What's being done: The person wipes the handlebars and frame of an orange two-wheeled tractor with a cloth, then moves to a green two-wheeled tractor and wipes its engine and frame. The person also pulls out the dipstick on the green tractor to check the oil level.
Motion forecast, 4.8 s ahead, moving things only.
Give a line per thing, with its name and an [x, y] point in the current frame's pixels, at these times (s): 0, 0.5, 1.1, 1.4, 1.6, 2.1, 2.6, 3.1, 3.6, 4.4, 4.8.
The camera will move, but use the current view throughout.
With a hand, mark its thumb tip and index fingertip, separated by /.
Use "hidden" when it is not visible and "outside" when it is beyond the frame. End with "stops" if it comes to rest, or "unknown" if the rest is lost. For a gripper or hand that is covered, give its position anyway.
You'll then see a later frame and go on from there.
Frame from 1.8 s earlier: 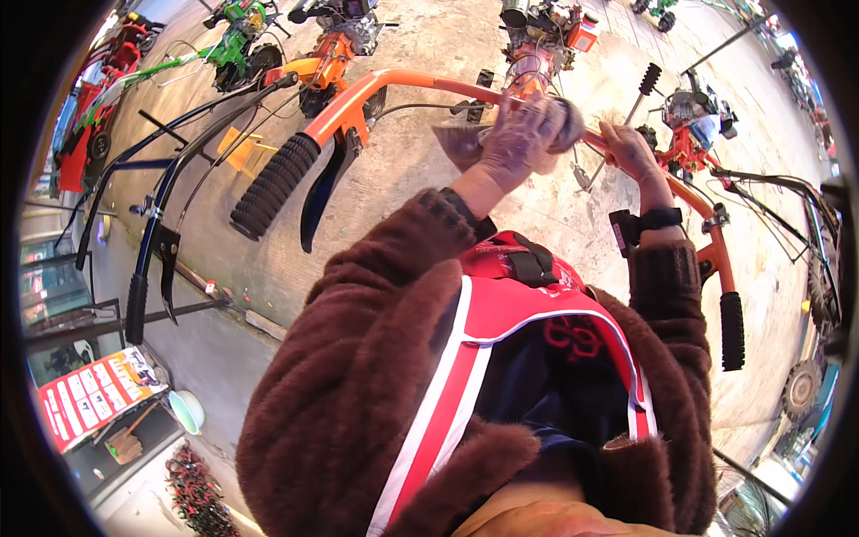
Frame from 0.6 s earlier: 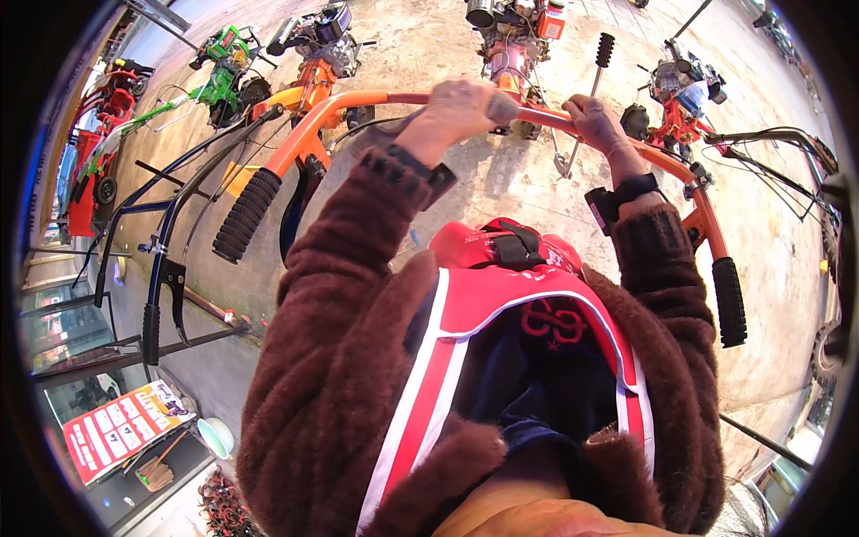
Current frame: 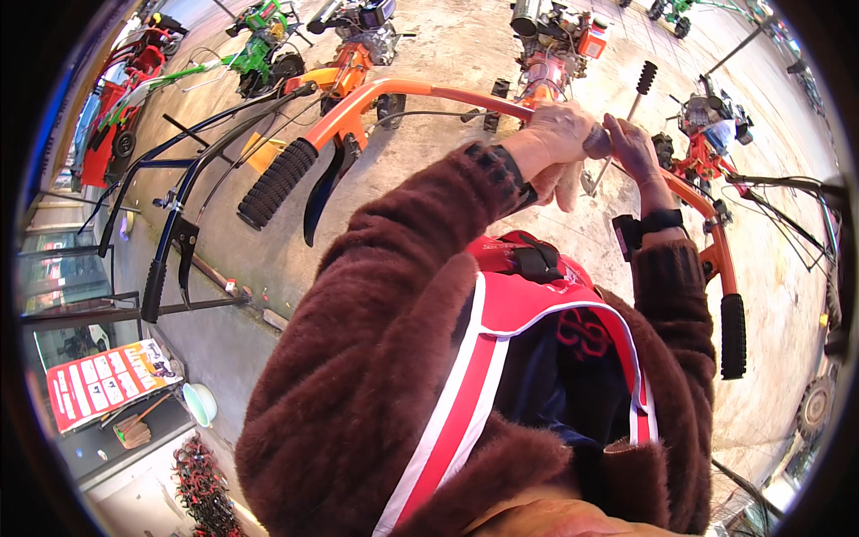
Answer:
beige cloth: [580, 154] [498, 105] [532, 144] [466, 156] [465, 179] [476, 136] [513, 105] [560, 81] [522, 32] [443, 94] [460, 98]
left hand: [586, 149]/[581, 128] [495, 116]/[489, 90] [530, 127]/[532, 102] [474, 167]/[467, 144] [452, 143]/[442, 134] [477, 153]/[476, 120] [510, 76]/[507, 46] [353, 179]/[318, 144] [319, 198]/[296, 164] [338, 195]/[327, 174] [336, 202]/[325, 184]
right hand: [608, 116]/[606, 129] [599, 124]/[603, 129] [600, 124]/[605, 136] [598, 125]/[601, 136] [600, 126]/[603, 136] [600, 130]/[604, 136] [554, 130]/[563, 75] [598, 46]/[591, 27] outside [465, 109]/[447, 97] [468, 100]/[454, 94]

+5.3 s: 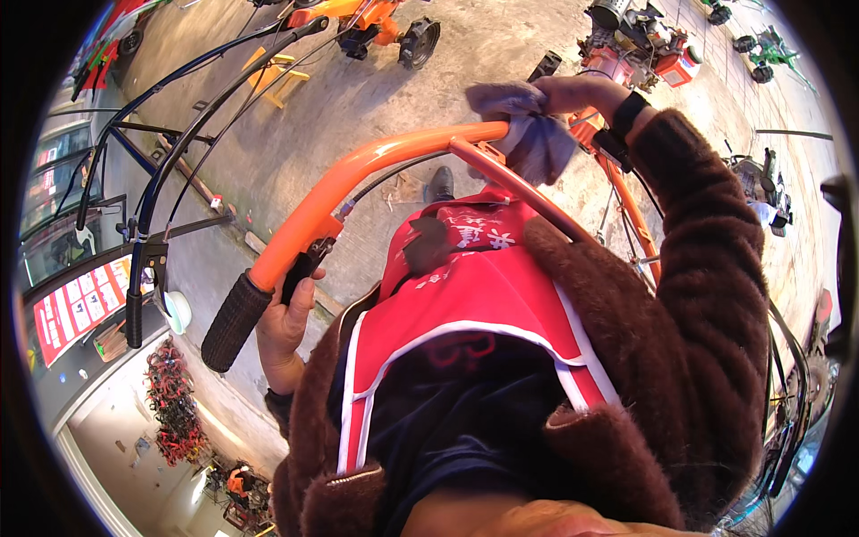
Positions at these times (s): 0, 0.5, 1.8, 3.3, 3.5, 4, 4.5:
beige cloth: [523, 124] [558, 127] [314, 192] [461, 144] [479, 159] [339, 325] [307, 341]
left hand: [309, 283]/[298, 245] [319, 283]/[315, 252] [317, 259]/[321, 227] [316, 240]/[315, 187] [326, 251]/[320, 213] [296, 329]/[268, 295] [288, 345]/[273, 324]
right hand: [535, 117]/[523, 111] [551, 122]/[539, 118] [387, 196]/[340, 171] [464, 166]/[465, 133] [480, 188]/[483, 158] [378, 348]/[340, 331] [357, 345]/[329, 328]

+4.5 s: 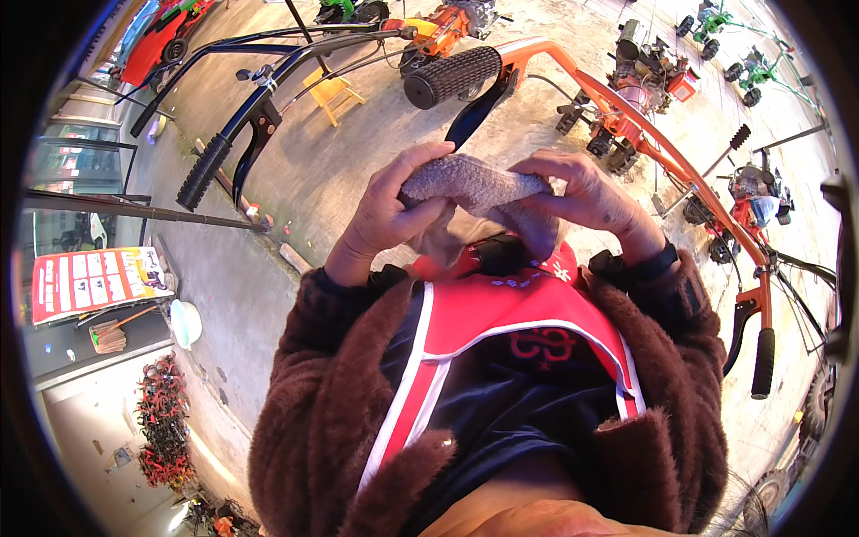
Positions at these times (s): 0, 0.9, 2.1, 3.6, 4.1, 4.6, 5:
beige cloth: [476, 191] [410, 160] [405, 172] [481, 145] [472, 149] [475, 147] [491, 136]
left hand: [443, 204]/[449, 158] [380, 128]/[363, 132] [404, 118]/[401, 105] [494, 88]/[490, 71] [470, 111]/[455, 96] [484, 93]/[481, 77] [484, 101]/[477, 89]
right hand: [530, 199]/[512, 170] [517, 174]/[507, 155] [546, 74]/[530, 61] [512, 41]/[500, 41] [515, 40]/[502, 40] [514, 39]/[499, 41] [516, 40]/[496, 36]

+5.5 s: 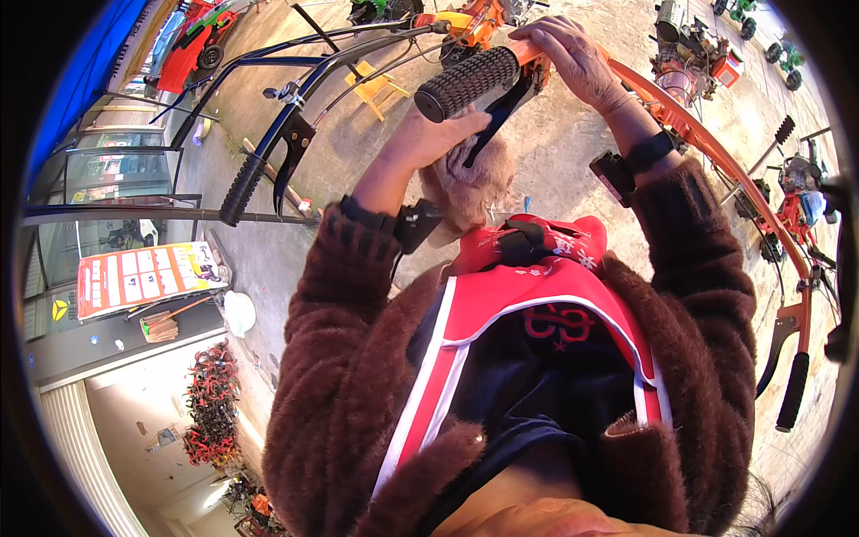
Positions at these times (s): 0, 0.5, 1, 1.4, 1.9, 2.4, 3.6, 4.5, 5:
beige cloth: [472, 181] [526, 146] [468, 201] [454, 196] [476, 152] [484, 163] [489, 159] [493, 155] [459, 207]
left hand: [488, 120]/[478, 108] [511, 103]/[504, 97] [448, 153]/[457, 161] [409, 146]/[426, 151] [477, 156]/[473, 132] [497, 165]/[509, 114] [502, 158]/[508, 108] [499, 165]/[507, 109] [447, 192]/[449, 167]

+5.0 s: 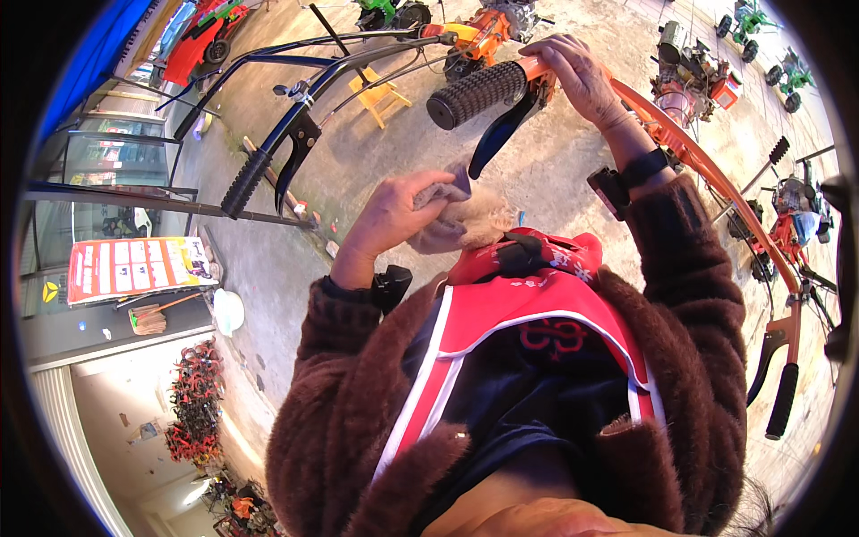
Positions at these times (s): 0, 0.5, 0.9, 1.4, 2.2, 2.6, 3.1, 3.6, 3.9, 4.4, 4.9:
beige cloth: [459, 215] [503, 215] [578, 206] [606, 210] [705, 342] [724, 419] [728, 378] [734, 364] [727, 359] [724, 372] [722, 353]
left hand: [448, 199]/[452, 175] [501, 237]/[517, 212] [575, 214]/[600, 187] [502, 111]/[484, 56] [466, 94]/[462, 45] [457, 112]/[490, 97] [448, 79]/[443, 111] [448, 72]/[440, 112] [452, 76]/[445, 103] [465, 100]/[438, 78] [469, 97]/[439, 75]
right hand: [548, 52]/[530, 49] [565, 71]/[554, 51] [570, 234]/[560, 181] [612, 225]/[605, 191] [714, 357]/[712, 347] [742, 434]/[747, 418] [754, 383]/[765, 375] [762, 370]/[772, 355] [756, 373]/[765, 355] [744, 383]/[757, 367] [756, 360]/[763, 346]

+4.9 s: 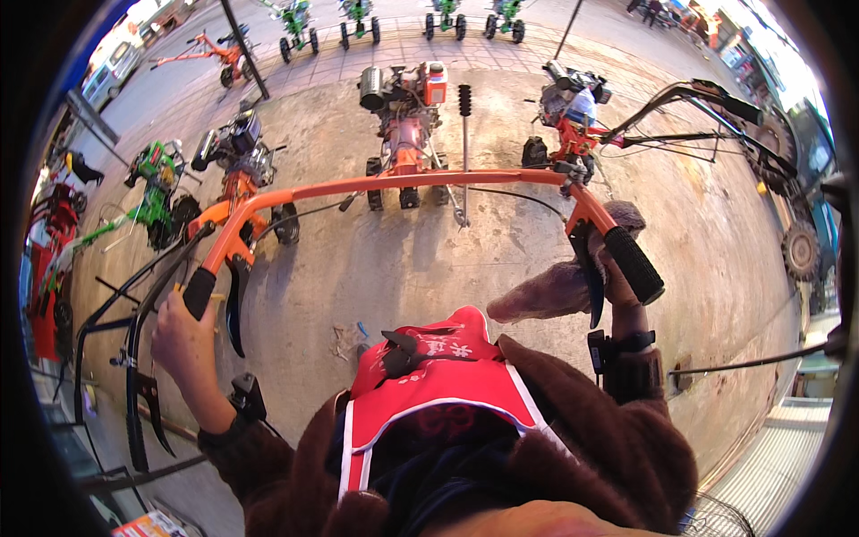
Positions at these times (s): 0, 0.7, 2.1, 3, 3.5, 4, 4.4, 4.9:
beige cloth: [566, 282] [552, 273] [241, 487] [257, 526] [249, 471] [186, 456] [176, 463] [145, 423]
left hand: [204, 304]/[178, 303] [217, 290]/[191, 292] [255, 529]/[244, 522] outside/[248, 534] outside outside [194, 513]/[190, 506] [142, 480]/[141, 472]
right hand: [602, 252]/[598, 237] [559, 267]/[547, 253] [238, 433]/[214, 421] [259, 512]/[255, 510] [224, 456]/[222, 449] [174, 448]/[171, 440] [173, 455]/[171, 450] [144, 422]/[141, 413]

